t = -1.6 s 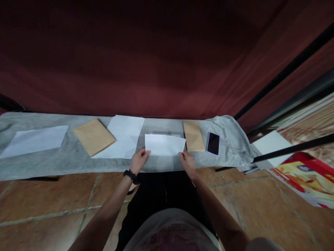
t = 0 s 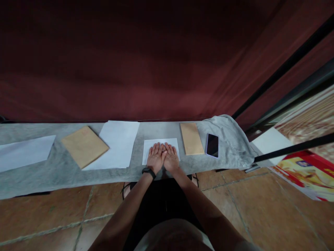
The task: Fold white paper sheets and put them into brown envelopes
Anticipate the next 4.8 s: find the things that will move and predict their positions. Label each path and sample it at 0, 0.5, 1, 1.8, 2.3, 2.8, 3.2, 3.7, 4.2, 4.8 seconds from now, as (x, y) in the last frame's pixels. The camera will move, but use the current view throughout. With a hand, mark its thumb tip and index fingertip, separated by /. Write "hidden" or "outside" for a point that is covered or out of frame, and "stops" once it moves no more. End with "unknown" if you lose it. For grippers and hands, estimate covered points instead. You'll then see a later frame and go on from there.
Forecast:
left hand: (165, 153)/(163, 145) (161, 151)/(159, 142) (158, 148)/(152, 141) (154, 152)/(150, 144) (155, 152)/(150, 144) (161, 157)/(159, 147) (164, 153)/(162, 145) (166, 146)/(165, 139) (158, 156)/(159, 147) (160, 155)/(158, 146)
right hand: (164, 155)/(162, 146) (165, 148)/(165, 141) (167, 148)/(170, 139) (162, 149)/(164, 142) (167, 151)/(172, 142) (167, 161)/(168, 151) (167, 161)/(168, 151) (167, 161)/(169, 151) (159, 151)/(160, 144) (167, 147)/(172, 139)

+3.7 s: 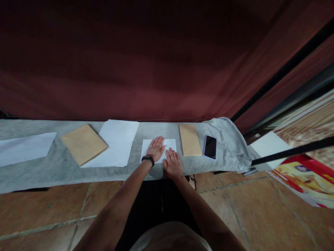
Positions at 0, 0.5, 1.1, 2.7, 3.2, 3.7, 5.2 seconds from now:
left hand: (164, 147)/(163, 139) (156, 156)/(157, 147) (158, 155)/(157, 146) (151, 152)/(150, 151) (155, 158)/(153, 152) (148, 157)/(142, 144) (155, 154)/(152, 145)
right hand: (165, 161)/(167, 151) (158, 151)/(158, 144) (165, 147)/(170, 140) (159, 165)/(159, 153) (172, 153)/(169, 151) (179, 161)/(180, 154) (166, 150)/(169, 142)

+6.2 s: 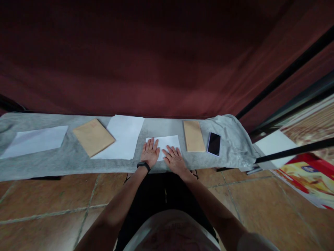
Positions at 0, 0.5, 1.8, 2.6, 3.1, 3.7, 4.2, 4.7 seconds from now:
white paper sheet: (163, 148) (163, 147) (173, 134) (164, 151) (164, 150) (164, 152) (164, 147) (164, 150)
left hand: (158, 149)/(157, 140) (163, 156)/(163, 147) (151, 159)/(147, 149) (169, 156)/(171, 150) (165, 148)/(168, 142) (152, 160)/(155, 157) (153, 154)/(153, 155) (152, 162)/(156, 161)
right hand: (165, 159)/(163, 151) (169, 164)/(169, 154) (184, 138)/(182, 136) (175, 166)/(169, 161) (174, 167)/(169, 159) (174, 164)/(170, 160) (175, 155)/(173, 156) (177, 161)/(174, 161)

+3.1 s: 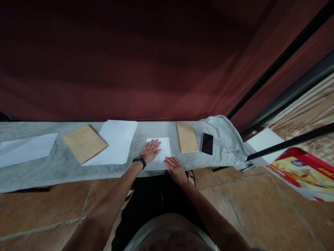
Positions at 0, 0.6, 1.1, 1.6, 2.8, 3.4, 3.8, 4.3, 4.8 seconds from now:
left hand: (159, 151)/(162, 145) (145, 164)/(149, 161) (146, 158)/(147, 159) (146, 166)/(149, 164) (147, 150)/(147, 151) (147, 150)/(147, 150) (148, 151)/(148, 151) stops
right hand: (168, 170)/(163, 162) (168, 166)/(163, 162) (169, 158)/(168, 159) (171, 163)/(168, 163) (169, 150)/(173, 147) (159, 155)/(159, 148) (158, 156)/(159, 148) (158, 155)/(159, 147) (160, 155)/(163, 145)

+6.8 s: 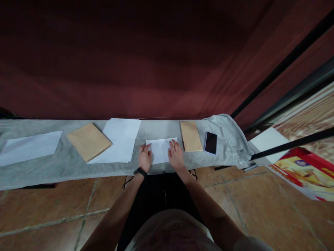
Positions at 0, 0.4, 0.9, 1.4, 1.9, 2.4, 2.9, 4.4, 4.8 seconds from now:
left hand: (149, 152)/(151, 145) (153, 151)/(154, 144) (160, 157)/(157, 148) (162, 155)/(159, 147) (157, 152)/(152, 144) (157, 153)/(151, 144) (158, 161)/(158, 152) (160, 148)/(157, 140) (153, 152)/(148, 144)
right hand: (170, 151)/(169, 142) (163, 155)/(163, 148) (166, 153)/(167, 146) (167, 148)/(169, 140) (168, 148)/(170, 140) (165, 156)/(167, 147) (168, 157)/(170, 148) (165, 145)/(167, 138) (168, 145)/(172, 137)

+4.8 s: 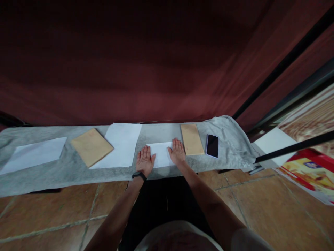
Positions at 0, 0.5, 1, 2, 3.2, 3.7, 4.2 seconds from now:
white paper sheet: (161, 155) (163, 154) (168, 157) (162, 154) stops
left hand: (154, 156)/(149, 148) (153, 168)/(156, 161) (154, 160)/(158, 153) (150, 159)/(147, 151) (174, 159)/(176, 152) (177, 150)/(177, 141) (174, 169)/(176, 159)
right hand: (169, 149)/(173, 141) (170, 168)/(171, 158) (162, 159)/(158, 151) (179, 158)/(179, 152) (173, 169)/(172, 160) (175, 170)/(172, 162) (178, 168)/(174, 162)

